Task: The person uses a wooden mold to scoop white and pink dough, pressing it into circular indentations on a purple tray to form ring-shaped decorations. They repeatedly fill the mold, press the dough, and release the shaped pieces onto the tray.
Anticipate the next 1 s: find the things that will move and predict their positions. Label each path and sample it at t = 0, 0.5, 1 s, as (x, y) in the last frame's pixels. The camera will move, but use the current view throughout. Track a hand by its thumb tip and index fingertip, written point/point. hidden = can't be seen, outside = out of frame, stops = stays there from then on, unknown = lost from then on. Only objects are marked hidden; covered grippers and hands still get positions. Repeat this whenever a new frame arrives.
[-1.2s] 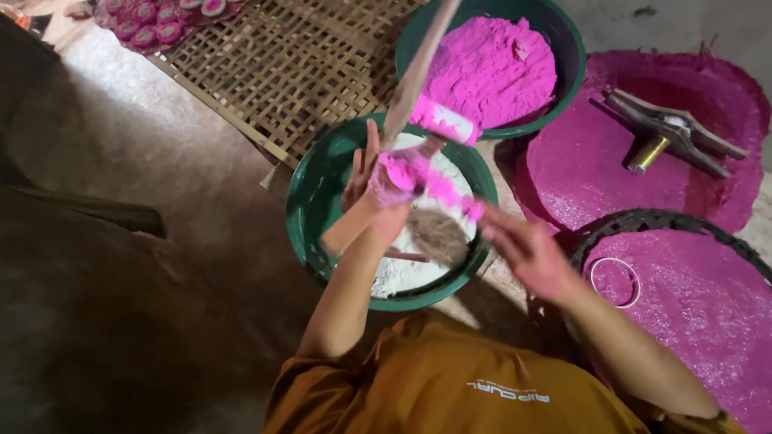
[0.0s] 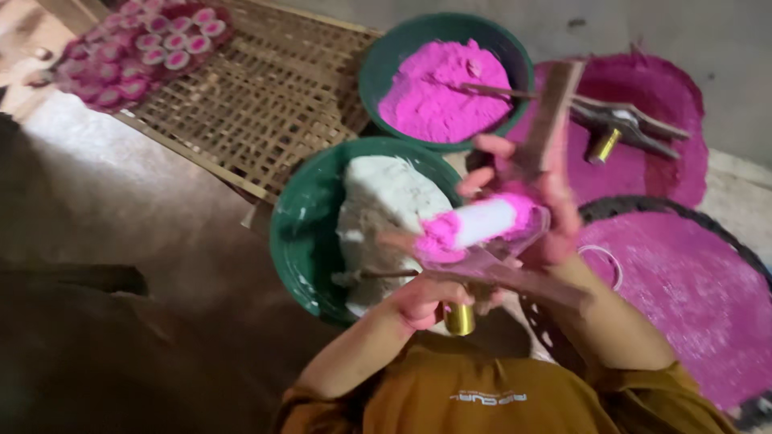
wooden press mold with brass barrel: (470, 268) (619, 350) (741, 335)
wooden plunger with white piston: (525, 193) outside outside
left hand: (465, 297)/(485, 268) (623, 362)/(629, 354) (770, 386)/(763, 352)
right hand: (560, 192)/(546, 98) outside outside

